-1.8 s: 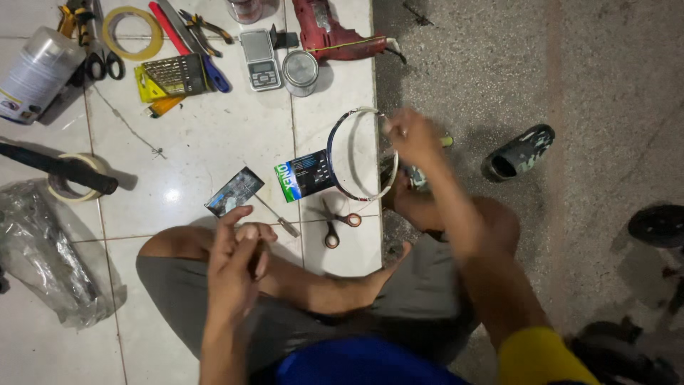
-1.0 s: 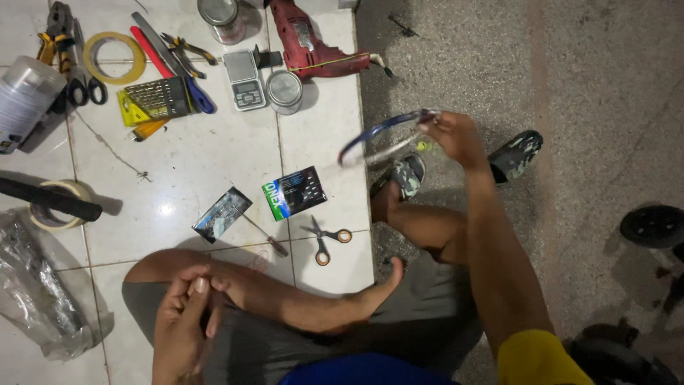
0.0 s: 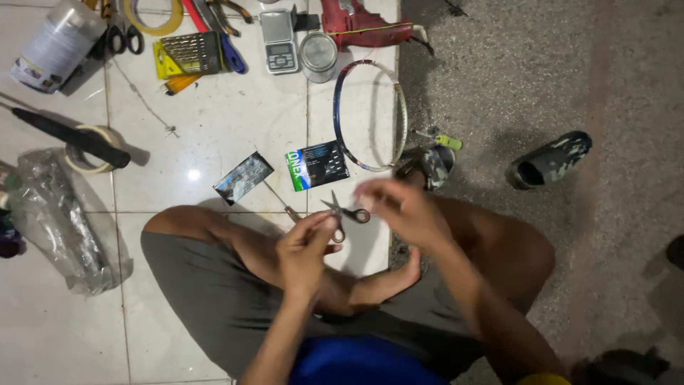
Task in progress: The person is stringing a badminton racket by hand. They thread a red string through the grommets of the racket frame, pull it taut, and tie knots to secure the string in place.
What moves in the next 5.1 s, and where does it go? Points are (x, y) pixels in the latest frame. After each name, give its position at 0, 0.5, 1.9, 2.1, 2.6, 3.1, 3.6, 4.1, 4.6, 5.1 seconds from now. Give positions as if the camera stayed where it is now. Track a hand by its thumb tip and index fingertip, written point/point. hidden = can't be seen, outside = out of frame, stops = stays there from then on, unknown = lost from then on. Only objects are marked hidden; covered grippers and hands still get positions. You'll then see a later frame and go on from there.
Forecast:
thin red racket string: (307, 234) (340, 238) (361, 218) (361, 218) (361, 218) (361, 218) (359, 217) (360, 218) (357, 218) (352, 170)
left hand: (334, 222)/(329, 214) (356, 196)/(359, 196) (338, 167)/(352, 154) (340, 167)/(354, 158) (341, 169)/(353, 154) stops
right hand: (367, 205)/(356, 190) (358, 213)/(358, 209) (354, 171)/(356, 170) (353, 172)/(356, 171) (356, 177)/(357, 175) (355, 175)/(357, 174) (354, 174)/(355, 173) stops

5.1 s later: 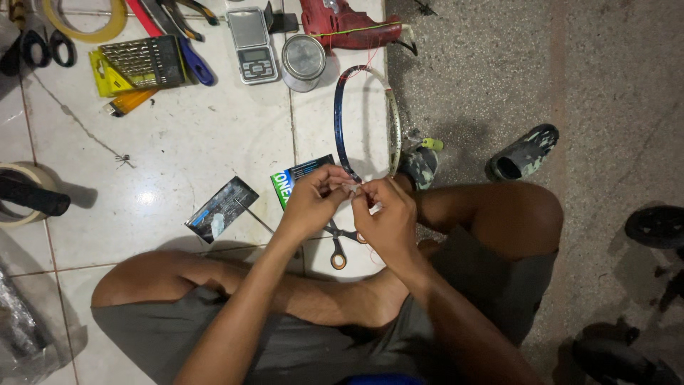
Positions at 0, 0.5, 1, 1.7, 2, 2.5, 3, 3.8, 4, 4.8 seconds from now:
left hand: (347, 191)/(351, 176) (349, 190)/(350, 177) (352, 187)/(351, 177) (351, 187)/(351, 178) (351, 185)/(350, 176) (351, 188)/(350, 179) (351, 186)/(350, 177) (350, 188)/(351, 179) (353, 189)/(350, 179) (363, 192)/(348, 184)
right hand: (364, 193)/(364, 195) (363, 188)/(362, 194) (361, 188)/(361, 191) (362, 190)/(362, 196) (366, 197)/(367, 203) (365, 197)/(362, 199) (365, 196)/(362, 196) (363, 192)/(378, 188) (363, 190)/(379, 179) (389, 115)/(380, 118)

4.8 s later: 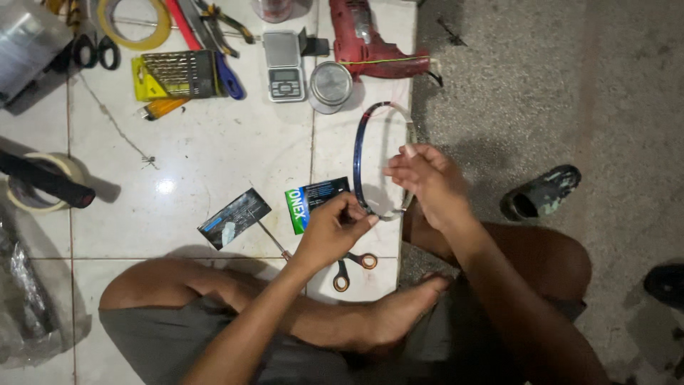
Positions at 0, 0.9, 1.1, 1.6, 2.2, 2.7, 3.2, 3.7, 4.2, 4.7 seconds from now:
blue and white badminton racket: (384, 160) (384, 157) (384, 157) (386, 157) (386, 158) (386, 158) (386, 159) (391, 154) stops
thin red racket string: (374, 222) (369, 221) (369, 221) (370, 222) (369, 222) (370, 223) (370, 223) (369, 220) (369, 191) (361, 189)
left hand: (373, 221)/(360, 211) (352, 196)/(353, 186) (352, 195)/(354, 185) (353, 195)/(353, 186) (352, 193)/(353, 185) (352, 194)/(352, 185) (353, 195)/(353, 186) (351, 195)/(349, 185) (359, 190)/(358, 187) (353, 192)/(354, 187)
right hand: (408, 149)/(399, 150) (371, 176)/(377, 157) (373, 177)/(379, 158) (370, 177)/(377, 161) (370, 178)/(375, 162) (371, 177)/(376, 164) (370, 180)/(375, 165) (371, 178)/(374, 164) (373, 177)/(374, 168) (363, 178)/(366, 171)

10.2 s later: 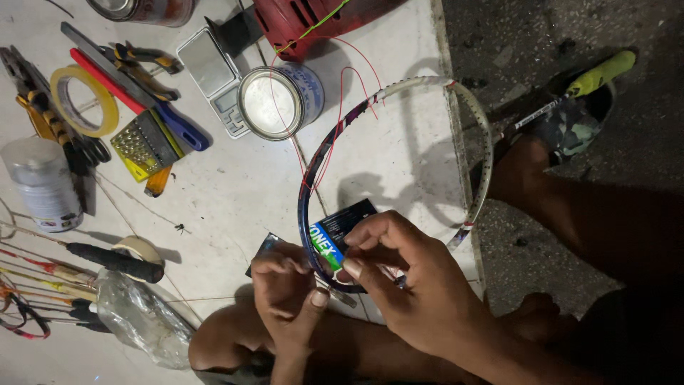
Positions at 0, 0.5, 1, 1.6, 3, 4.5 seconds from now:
blue and white badminton racket: (395, 182) (392, 184) (384, 196) outside stops
thin red racket string: (337, 274) (332, 278) (330, 293) outside outside (360, 329)
left hand: (322, 289)/(289, 272) (334, 293)/(281, 271) (325, 300)/(323, 293) outside outside outside
right hand: (350, 263)/(351, 247) (347, 266)/(346, 250) (340, 276)/(338, 235) outside/(302, 351) (471, 337)/(480, 342) (437, 270)/(437, 239)

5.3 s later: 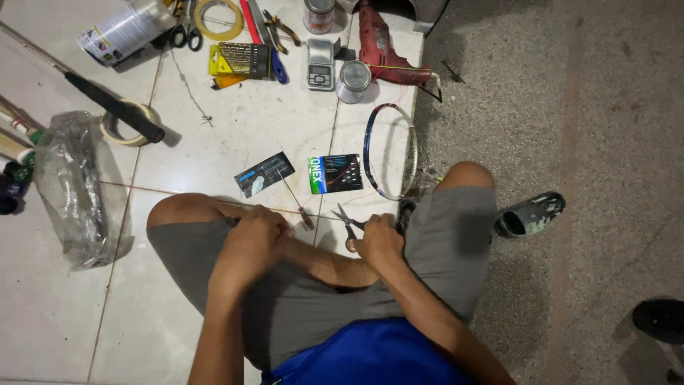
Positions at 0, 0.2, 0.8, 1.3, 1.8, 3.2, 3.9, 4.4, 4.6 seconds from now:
thin red racket string: (321, 217) (323, 212) (322, 218) (327, 218) (332, 215) (360, 191) (361, 183) (345, 168) (353, 166)
scissors with black and orange handles: (352, 227) (351, 232) (342, 251) (313, 239) (310, 232) (343, 226) stops
left hand: (285, 233)/(287, 229) (281, 223)/(287, 221) (283, 205)/(287, 210) (284, 210)/(290, 217) (287, 213)/(292, 217) (280, 121)/(274, 109) (340, 172)/(346, 175) (357, 180)/(357, 178) (339, 173)/(350, 170)
right hand: (351, 244)/(375, 224) (357, 242)/(373, 226) (350, 267)/(350, 258) (322, 242)/(319, 268) (306, 234)/(313, 256) (360, 195)/(361, 193) (380, 191)/(375, 184) (335, 167)/(333, 165) (367, 146)/(352, 134)

